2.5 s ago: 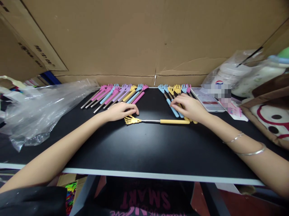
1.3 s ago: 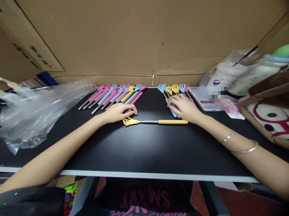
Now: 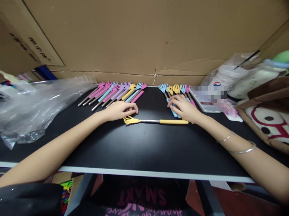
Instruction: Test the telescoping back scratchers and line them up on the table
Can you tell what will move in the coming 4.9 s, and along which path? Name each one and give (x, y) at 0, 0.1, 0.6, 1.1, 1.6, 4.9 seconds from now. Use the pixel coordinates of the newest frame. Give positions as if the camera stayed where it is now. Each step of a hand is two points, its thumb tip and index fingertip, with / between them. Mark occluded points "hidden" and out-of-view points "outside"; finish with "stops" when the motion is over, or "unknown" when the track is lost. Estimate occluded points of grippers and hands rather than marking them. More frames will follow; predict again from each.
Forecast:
left hand: (136, 111)/(135, 113) (136, 111)/(135, 113) (133, 116)/(133, 115) (131, 118)/(133, 117) (129, 117)/(132, 117) unknown
right hand: (170, 106)/(169, 108) (170, 106)/(168, 108) (170, 106)/(168, 107) (170, 106)/(168, 107) (170, 106)/(168, 108) (158, 123)/(158, 120)

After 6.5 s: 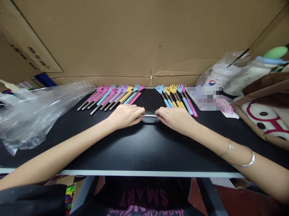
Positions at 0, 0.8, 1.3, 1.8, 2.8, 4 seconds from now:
yellow telescoping back scratcher: (153, 116) (157, 111) (159, 110) (159, 116) (160, 116) (159, 113)
left hand: (143, 117)/(139, 115) (131, 112)/(121, 112) (117, 112)/(109, 113) (143, 119)/(135, 118) (143, 117)/(136, 118) (137, 115)/(130, 115)
right hand: (158, 116)/(159, 116) (178, 111)/(187, 112) (196, 112)/(203, 113) (165, 116)/(172, 117) (168, 116)/(174, 116) (172, 113)/(180, 113)

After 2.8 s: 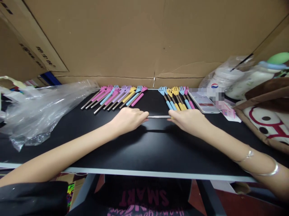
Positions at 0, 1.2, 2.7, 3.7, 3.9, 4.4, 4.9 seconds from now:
yellow telescoping back scratcher: (163, 117) (161, 114) (161, 113) (162, 111) (163, 116) (164, 110) (162, 114)
left hand: (146, 118)/(139, 118) (140, 115)/(133, 115) (132, 114)/(127, 115) (133, 112)/(128, 113) (149, 116)/(143, 117) (128, 111)/(122, 112) (146, 115)/(140, 115)
right hand: (171, 118)/(176, 118) (174, 114)/(183, 115) (179, 116)/(185, 117) (183, 114)/(188, 115) (168, 118)/(173, 118) (195, 111)/(201, 114) (168, 116)/(173, 116)

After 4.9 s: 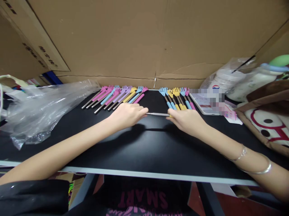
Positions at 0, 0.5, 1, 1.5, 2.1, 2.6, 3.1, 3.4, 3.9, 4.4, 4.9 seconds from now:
left hand: (146, 115)/(140, 116) (126, 109)/(120, 109) (149, 117)/(142, 117) (127, 110)/(122, 110) (143, 115)/(136, 115) (126, 109)/(120, 110) (147, 115)/(141, 115) (131, 109)/(124, 109) (150, 117)/(144, 117) (122, 111)/(116, 112) (153, 118)/(147, 118)
right hand: (168, 117)/(173, 118) (198, 114)/(203, 115) (165, 118)/(171, 118) (195, 115)/(198, 117) (176, 117)/(182, 118) (194, 114)/(199, 116) (173, 119)/(178, 119) (195, 116)/(201, 117) (166, 117)/(172, 117) (192, 116)/(198, 119) (167, 120)/(172, 119)

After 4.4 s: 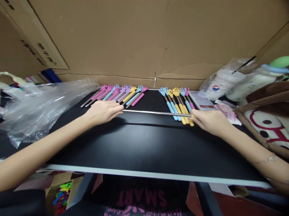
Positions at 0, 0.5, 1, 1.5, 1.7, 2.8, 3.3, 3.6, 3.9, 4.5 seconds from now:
yellow telescoping back scratcher: (160, 113) (164, 117) (163, 108) (163, 113) (161, 108) (162, 109) (162, 120) (163, 113) (161, 114) (161, 119)
left hand: (122, 110)/(116, 112) (152, 118)/(147, 118) (125, 106)/(119, 107) (147, 112)/(140, 113) (133, 110)/(127, 110) (122, 108)/(117, 109) (150, 120)/(144, 121) (130, 114)/(124, 115) (116, 112)/(110, 113) (147, 119)/(142, 120)
right hand: (192, 116)/(198, 119) (167, 120)/(172, 119) (194, 113)/(200, 115) (169, 113)/(175, 114) (180, 113)/(189, 113) (198, 112)/(202, 114) (165, 123)/(169, 122) (189, 118)/(195, 120) (198, 119)/(204, 121) (164, 121)/(170, 121)

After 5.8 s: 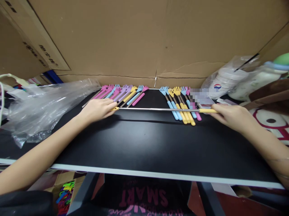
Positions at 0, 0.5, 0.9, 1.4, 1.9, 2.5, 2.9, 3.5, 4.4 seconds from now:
yellow telescoping back scratcher: (162, 109) (161, 114) (164, 120) (159, 118) (159, 110) (164, 105) stops
left hand: (116, 108)/(111, 109) (122, 113)/(118, 114) (146, 120)/(140, 120) (143, 115)/(141, 112) (149, 98)/(151, 97) (152, 107)/(159, 103) (151, 113)/(155, 111) (150, 113)/(155, 112) (149, 115)/(155, 113)
right hand: (208, 113)/(214, 114) (200, 115)/(204, 116) (177, 121)/(179, 119) (176, 124)/(171, 118) (169, 134)/(163, 125) (165, 115)/(166, 113) (162, 113)/(161, 108) (161, 116)/(161, 105) (168, 121)/(161, 108)

